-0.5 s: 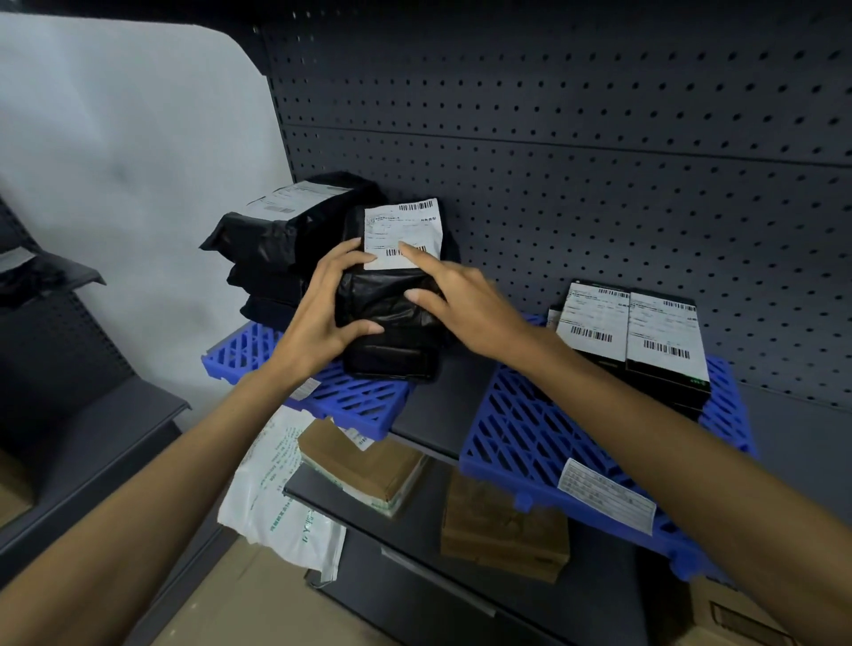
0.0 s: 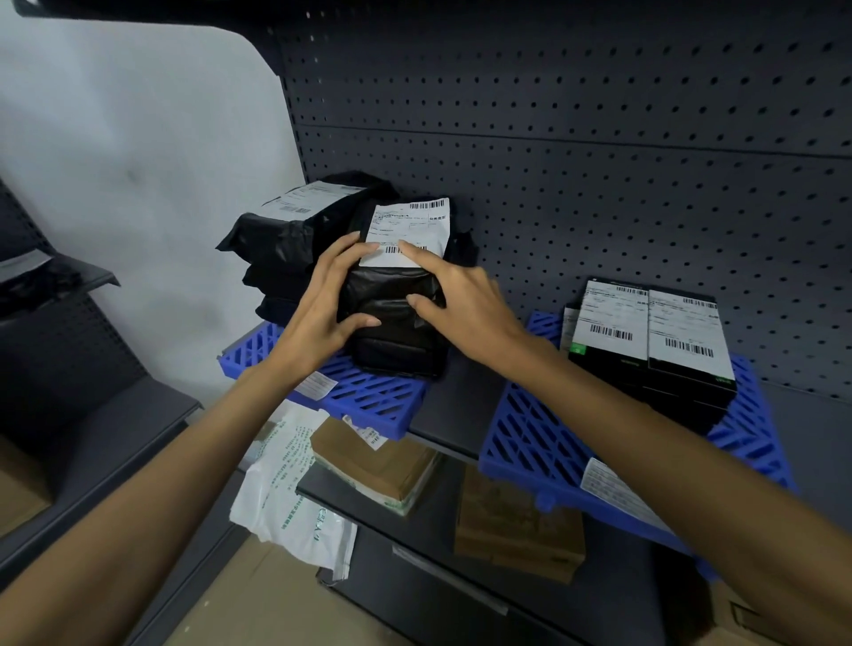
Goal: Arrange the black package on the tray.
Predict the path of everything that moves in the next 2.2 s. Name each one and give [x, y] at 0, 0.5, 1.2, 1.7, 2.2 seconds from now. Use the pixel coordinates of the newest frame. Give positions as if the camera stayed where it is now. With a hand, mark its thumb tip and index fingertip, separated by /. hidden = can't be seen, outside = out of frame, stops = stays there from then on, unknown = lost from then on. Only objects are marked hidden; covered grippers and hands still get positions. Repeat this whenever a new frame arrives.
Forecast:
black plastic package with white label: [402, 264] [399, 269] [386, 252] [369, 250] [352, 247]
left hand: [382, 315]/[372, 246] [377, 347]/[362, 261] [356, 328]/[362, 244] [281, 296]/[276, 217] [289, 303]/[278, 217]
right hand: [413, 292]/[408, 232] [409, 352]/[420, 253] [384, 336]/[400, 238] [373, 333]/[386, 237] [339, 310]/[381, 232]

